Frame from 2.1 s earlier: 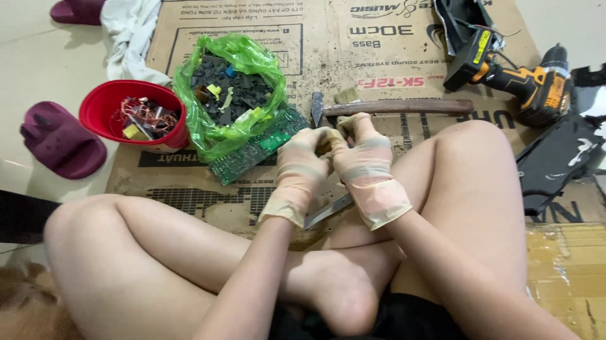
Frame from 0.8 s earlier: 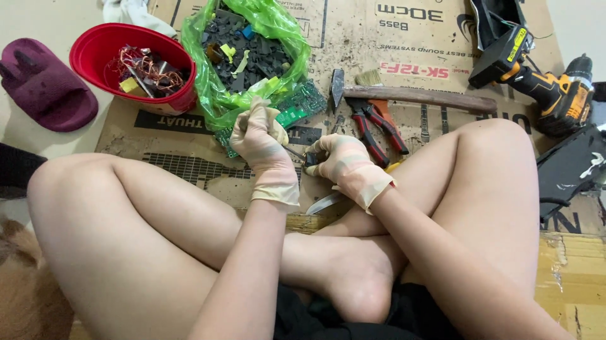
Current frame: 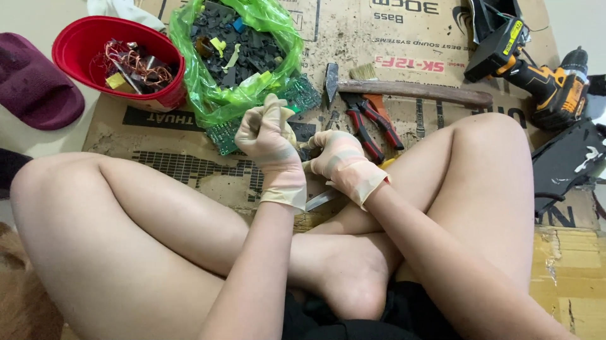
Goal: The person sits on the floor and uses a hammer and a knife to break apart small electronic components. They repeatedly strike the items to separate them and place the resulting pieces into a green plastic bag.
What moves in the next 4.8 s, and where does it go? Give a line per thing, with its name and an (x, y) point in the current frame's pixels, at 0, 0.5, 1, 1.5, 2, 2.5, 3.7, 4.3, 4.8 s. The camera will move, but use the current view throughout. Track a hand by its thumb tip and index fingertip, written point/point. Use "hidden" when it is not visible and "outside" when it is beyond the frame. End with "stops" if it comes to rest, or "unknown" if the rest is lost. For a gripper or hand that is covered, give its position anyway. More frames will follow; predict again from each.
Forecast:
wooden-handled hammer: (405, 90) (405, 90) (423, 85) (433, 181) (430, 165) (443, 121) (430, 144) (431, 133) (430, 152)
screwdriver with amber handle: (276, 134) (307, 136) (305, 131) (321, 126) (320, 125) (314, 133) (310, 133) (318, 135) (314, 141)
left hand: (270, 94)/(276, 106) (328, 109)/(323, 122) (322, 113)/(317, 130) (332, 115)/(330, 128) (332, 113)/(332, 131) (323, 126)/(328, 140) (321, 122)/(322, 135) (327, 126)/(332, 139) (323, 128)/(327, 142)
right hand: (312, 168)/(309, 152) (328, 162)/(318, 149) (399, 94)/(391, 81) (396, 135)/(402, 139) (411, 124)/(405, 108) (393, 112)/(401, 110) (409, 175)/(424, 145) (369, 124)/(370, 96) (359, 128)/(365, 137)

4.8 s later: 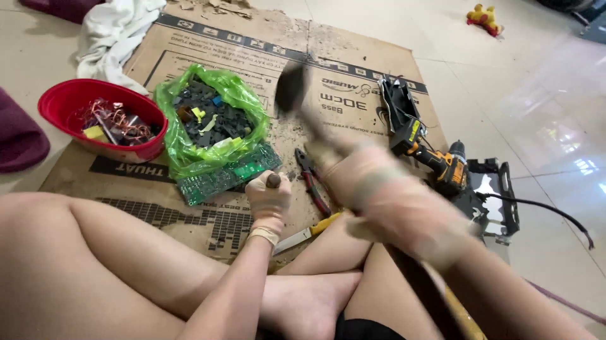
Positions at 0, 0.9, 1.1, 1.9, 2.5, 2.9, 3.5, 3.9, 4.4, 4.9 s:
wooden-handled hammer: (365, 194) (370, 160) (375, 159) (375, 159) (375, 159) (375, 159) (375, 159) (381, 160) (374, 136) (336, 151)
screwdriver with amber handle: (274, 184) (215, 185) (221, 181) (224, 178) (210, 179) (275, 187) (304, 177) (271, 166) (296, 138) (298, 132)
small yellow-taped transformer: hidden (255, 189) (261, 183) (265, 181) (245, 190) (238, 200) (290, 141) (280, 135) (309, 115) (311, 114)
left hand: (282, 174)/(284, 186) (195, 157)/(193, 183) (199, 155)/(196, 180) (199, 152)/(197, 179) (195, 151)/(195, 165) (290, 176)/(283, 160) (276, 168)/(273, 181) (280, 165)/(273, 173) (300, 141)/(290, 145) (303, 136)/(295, 139)
right hand: (313, 169)/(317, 179) (312, 150)/(322, 140) (248, 201)/(254, 168) (277, 165)/(274, 170) (242, 101)/(245, 102) (286, 162)/(296, 167) (313, 171)/(301, 186) (336, 159)/(348, 152) (364, 107)/(360, 117) (328, 122)/(332, 137)

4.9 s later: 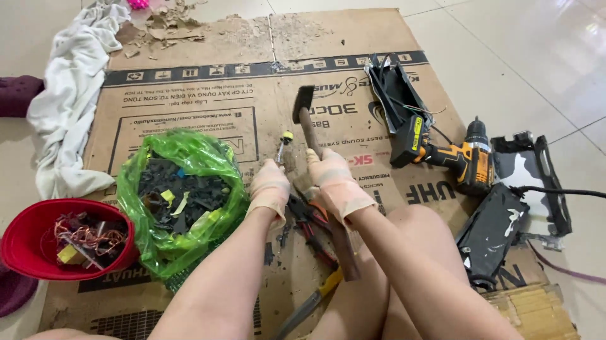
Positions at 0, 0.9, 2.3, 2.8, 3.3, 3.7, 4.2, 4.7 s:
wooden-handled hammer: (325, 179) (305, 189) (305, 110) (307, 188) (317, 154) (315, 136) (324, 126) (333, 73)
screwdriver with amber handle: (277, 164) (264, 172) (266, 174) (263, 167) stops
small yellow-taped transformer: (287, 138) hidden (277, 149) (272, 142) (264, 143) stops
left hand: (282, 170)/(277, 172) (270, 174)/(263, 169) (268, 179)/(261, 177) (268, 171)/(259, 173) (266, 167)/(265, 173) (263, 168)/(263, 176) (264, 164)/(266, 179) (262, 177)/(260, 177)
right hand: (304, 154)/(317, 163) (277, 181)/(290, 183) (289, 112)/(294, 134) (297, 205)/(300, 177) (319, 128)/(309, 135) (302, 110)/(300, 134) (307, 101)/(309, 130) (319, 55)/(308, 89)

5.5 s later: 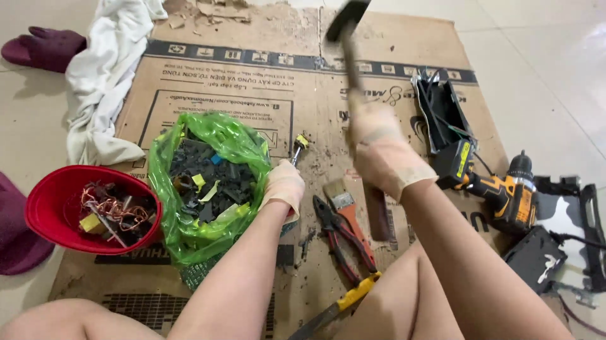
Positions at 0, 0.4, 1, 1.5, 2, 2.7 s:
wooden-handled hammer: (363, 118) (375, 169) (366, 202) (368, 234) stops
screwdriver with amber handle: (292, 165) (291, 168) (307, 193) (306, 261) (283, 306) (250, 278)
small yellow-taped transformer: (301, 142) (299, 145) (323, 158) (329, 226) (301, 274) (242, 235)
left hand: (296, 175)/(289, 176) (294, 175)/(286, 175) (317, 207)/(308, 204) (309, 283)/(294, 265) (286, 316)/(279, 309) (255, 289)/(254, 282)
right hand: (347, 102)/(339, 138) (366, 140)/(357, 172) (353, 164)/(364, 174) (332, 233)/(328, 246) (332, 279)/(328, 302) (249, 226)/(231, 198)

